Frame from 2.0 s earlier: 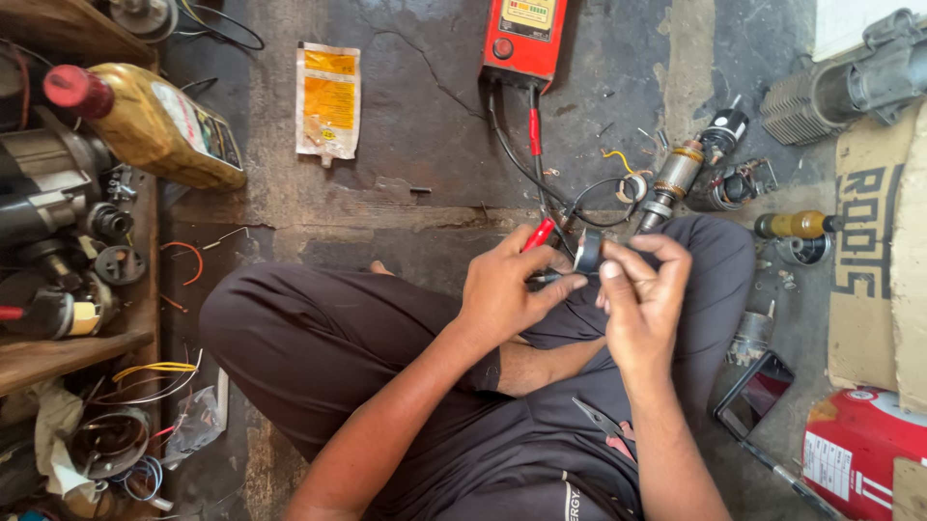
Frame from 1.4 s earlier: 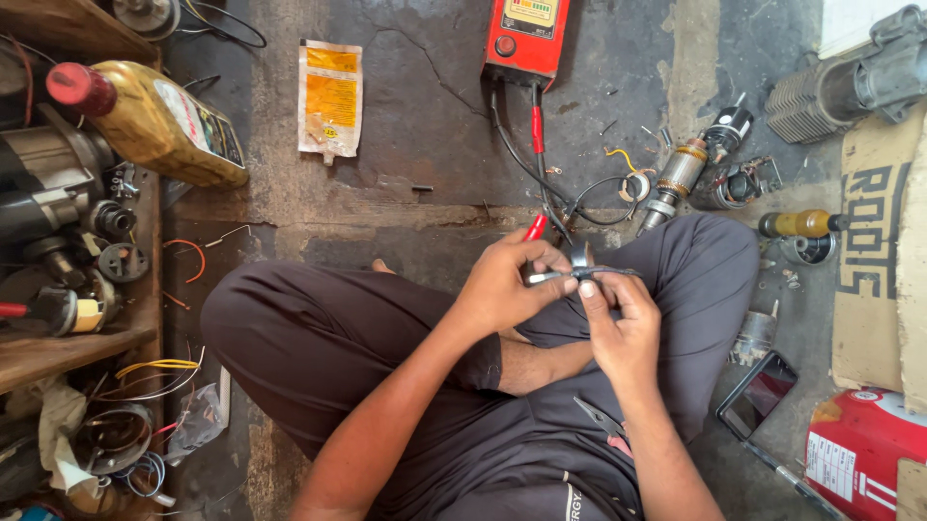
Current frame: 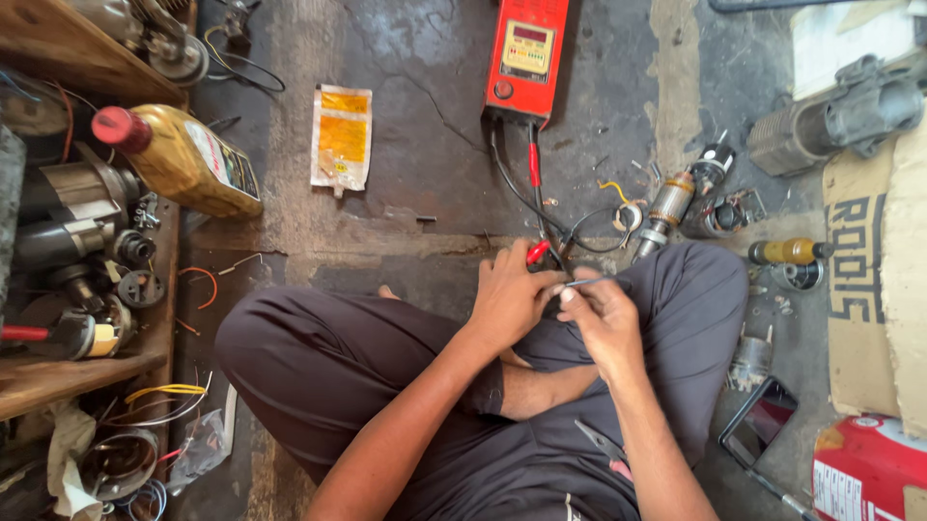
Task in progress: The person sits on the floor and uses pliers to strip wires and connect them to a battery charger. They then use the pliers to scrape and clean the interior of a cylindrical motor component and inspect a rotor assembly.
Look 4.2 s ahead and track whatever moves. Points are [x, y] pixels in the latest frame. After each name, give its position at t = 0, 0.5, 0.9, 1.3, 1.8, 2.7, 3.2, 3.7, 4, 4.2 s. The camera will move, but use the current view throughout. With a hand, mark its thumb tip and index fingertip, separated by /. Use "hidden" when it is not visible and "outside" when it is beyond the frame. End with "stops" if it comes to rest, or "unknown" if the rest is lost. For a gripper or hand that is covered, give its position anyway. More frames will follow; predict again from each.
black electrical tape roll: [571, 288] [620, 320] [678, 358] [631, 202] [654, 181] stops
red-handled charger clamp: [536, 255] [551, 257] [493, 227] [421, 357] [324, 272] [619, 507] [774, 503] [711, 503] [672, 479] [621, 438]
bare metal charger clamp: hidden hidden [545, 255] [545, 255] [561, 275] outside outside [631, 511] [620, 475] [578, 429]
left hand: [556, 293]/[565, 277] [558, 293]/[566, 280] [529, 275]/[520, 260] [478, 382]/[468, 366] [406, 292]/[375, 268] outside/[615, 501] outside/[717, 519] outside/[669, 494] [562, 476]/[488, 432] [567, 388]/[581, 372]
right hand: [568, 294]/[572, 275] [575, 283]/[586, 287] [671, 324]/[648, 328] [618, 201]/[625, 183] [552, 268]/[541, 265] [885, 248]/outside [805, 509]/[776, 456] [648, 510]/[635, 455] [607, 477]/[622, 457] [571, 453]/[596, 407]

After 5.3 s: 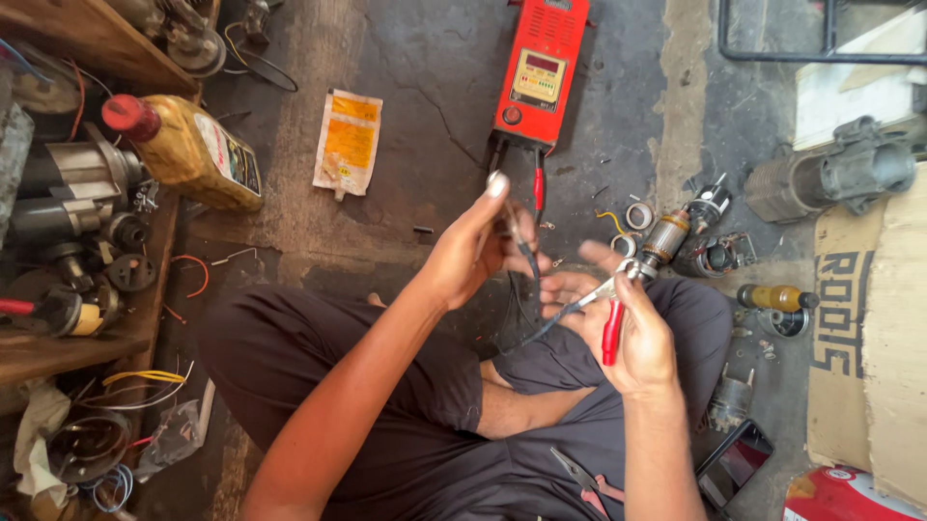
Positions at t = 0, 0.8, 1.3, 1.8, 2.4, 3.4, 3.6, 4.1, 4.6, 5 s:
red-handled charger clamp: [614, 307] [610, 306] [627, 290] [630, 296] [634, 304] [619, 330] [615, 327] [612, 320] [611, 330] [600, 317]
bare metal charger clamp: [513, 227] [526, 252] [500, 272] [523, 281] [485, 279] [495, 279] [493, 280] [489, 281] [494, 281] [416, 263]
left hand: [492, 180]/[522, 235] [569, 280]/[548, 285] [548, 270]/[547, 279] [552, 270]/[555, 295] [551, 260]/[537, 280] [560, 273]/[532, 293] [559, 272]/[527, 296] [552, 266]/[537, 292] [547, 263]/[537, 289] [535, 236]/[552, 260]
right hand: [629, 283]/[587, 261] [654, 287]/[590, 289] [632, 256]/[572, 267] [651, 228]/[594, 260] [622, 302]/[604, 317] [622, 300]/[598, 311] [622, 297]/[594, 299] [620, 291]/[590, 293] [589, 306]/[576, 308] [592, 296]/[583, 293]

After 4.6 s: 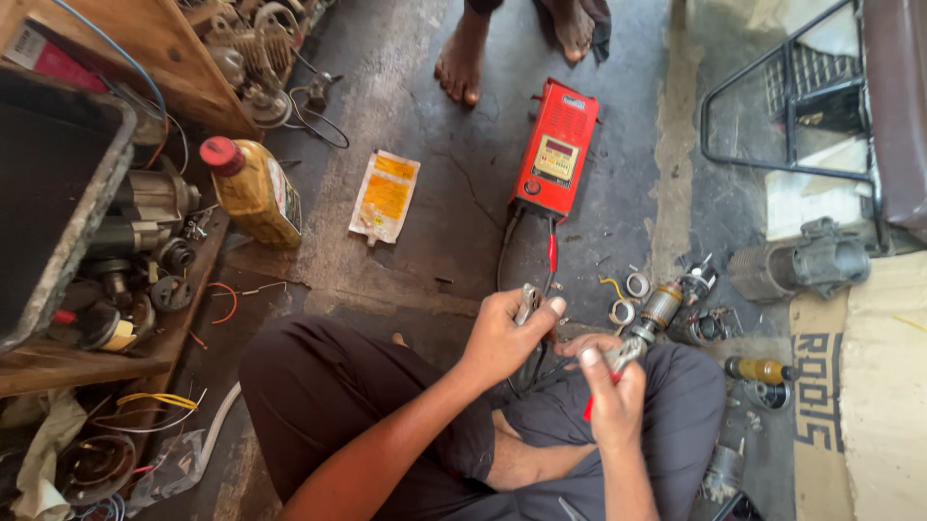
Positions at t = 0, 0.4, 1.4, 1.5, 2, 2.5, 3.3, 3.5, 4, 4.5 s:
red-handled charger clamp: [608, 376] [596, 367] [693, 293] [665, 279] [478, 275] [451, 277] [454, 270] stops
bare metal charger clamp: [527, 304] [472, 285] [325, 233] [322, 231] [348, 201] [384, 208] [515, 315] [550, 344] [582, 357] [515, 204]
left hand: [555, 306]/[544, 331] [545, 281]/[557, 305] [327, 229]/[340, 201] [326, 227]/[345, 207] [354, 200]/[373, 195] [382, 197]/[403, 198] [525, 340]/[507, 307] [539, 362]/[540, 326] [530, 294]/[519, 251] [403, 183]/[425, 198]
right hand: [589, 352]/[576, 353] [590, 344]/[581, 341] [717, 251]/[656, 282] [683, 238]/[638, 277] [484, 256]/[523, 269] [463, 272]/[479, 262] [502, 354]/[491, 326] [544, 380]/[530, 370] [585, 374]/[565, 381] [534, 196]/[521, 222]

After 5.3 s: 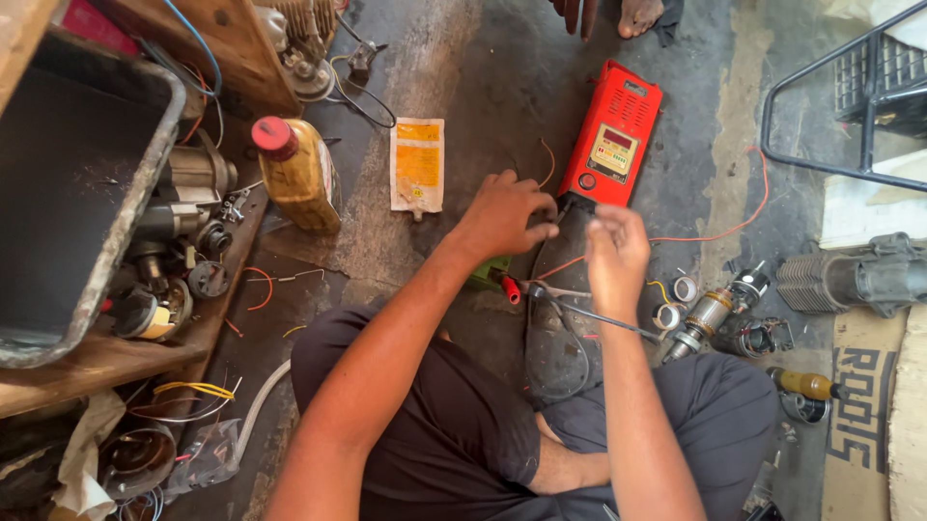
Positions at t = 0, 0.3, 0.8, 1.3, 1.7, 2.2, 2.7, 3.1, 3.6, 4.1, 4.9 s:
bare metal charger clamp: [558, 294] [567, 284] [571, 274] [592, 204] [570, 208] [544, 200] [536, 195] [538, 199] [541, 204] [536, 197] [540, 186]
left hand: [551, 234]/[546, 217] [543, 228]/[540, 213] [559, 249]/[562, 228] [558, 197]/[573, 197] [560, 217]/[556, 202] [495, 146]/[501, 141] [504, 150]/[506, 147] [515, 166]/[519, 160] [517, 171]/[518, 166] [523, 203]/[529, 192] [512, 191]/[520, 181]
right hand: [592, 225]/[596, 213] [567, 312]/[591, 275] [564, 298]/[586, 259] [608, 237]/[595, 218] [639, 168]/[580, 158] [609, 158]/[581, 179] [567, 166]/[545, 187] [563, 162]/[551, 188] [582, 152]/[570, 178] [582, 151]/[568, 172] [785, 412]/[756, 434]

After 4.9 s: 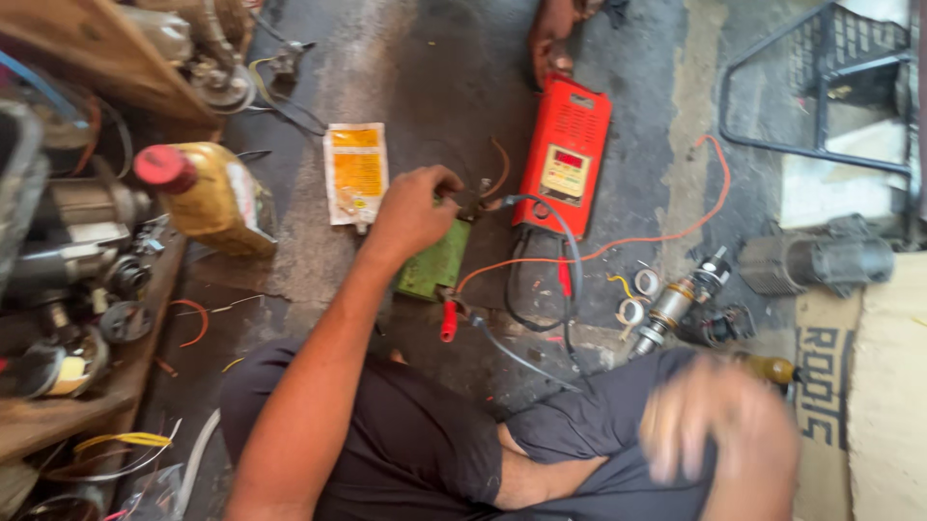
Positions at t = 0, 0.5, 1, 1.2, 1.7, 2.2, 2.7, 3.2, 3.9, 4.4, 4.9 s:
bare metal charger clamp: [475, 204] [475, 204] [475, 204] [475, 204] [478, 186] [495, 179] [490, 183] [491, 187] [488, 186] [488, 186] [491, 178]
red battery charger: [566, 159] [577, 152] [575, 153] [575, 153] [578, 152] [581, 149] [576, 151] [581, 150] [582, 146] [584, 146] [580, 181]
left hand: [448, 198]/[456, 186] [452, 231]/[458, 176] [446, 230]/[451, 176] [447, 230]/[453, 175] [502, 208]/[501, 166] [530, 120]/[523, 191] [512, 127]/[517, 187] [520, 129]/[518, 189] [518, 131]/[514, 185] [520, 131]/[514, 185] [510, 126]/[499, 178]
right hand: [728, 438]/[703, 454] [542, 212]/[570, 195] [533, 214]/[581, 197] [532, 214]/[579, 198] [532, 214]/[580, 195] [536, 209]/[578, 195] [537, 209]/[577, 198] [541, 210]/[573, 195] [536, 211]/[578, 195] [535, 211]/[577, 194] [580, 203]/[596, 201]

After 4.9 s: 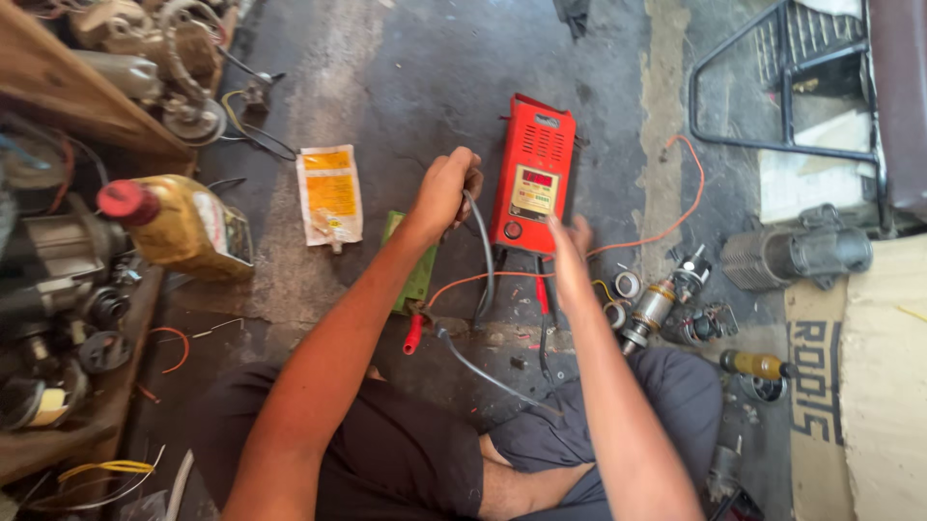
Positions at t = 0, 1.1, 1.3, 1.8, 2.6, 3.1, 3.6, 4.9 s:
red-handled charger clamp: [414, 330] [420, 341] [423, 340] [460, 493] [566, 386] [503, 340] stops
bare metal charger clamp: [461, 200] [448, 225] [456, 229] [457, 248] [445, 361] stops
green battery: [410, 263] [410, 263] [410, 263] [410, 263] [410, 263] [410, 263] [410, 263] [477, 148]
long orange wire: [608, 247] [608, 247] [608, 247] [608, 247] [608, 247] [542, 249] [436, 238] [535, 130]
left hand: [474, 149]/[467, 200] [437, 231]/[468, 253] [444, 232]/[473, 260] [479, 294]/[490, 289] [545, 377]/[542, 352] [519, 282]/[508, 274] [372, 242]/[304, 190] [476, 255]/[463, 187]
right hand: [555, 217]/[575, 214] [388, 345]/[404, 351] [397, 338]/[420, 344] [464, 510]/[451, 504] [684, 418]/[675, 392] [569, 441]/[562, 421] [526, 428]/[526, 408] [585, 497]/[592, 489]

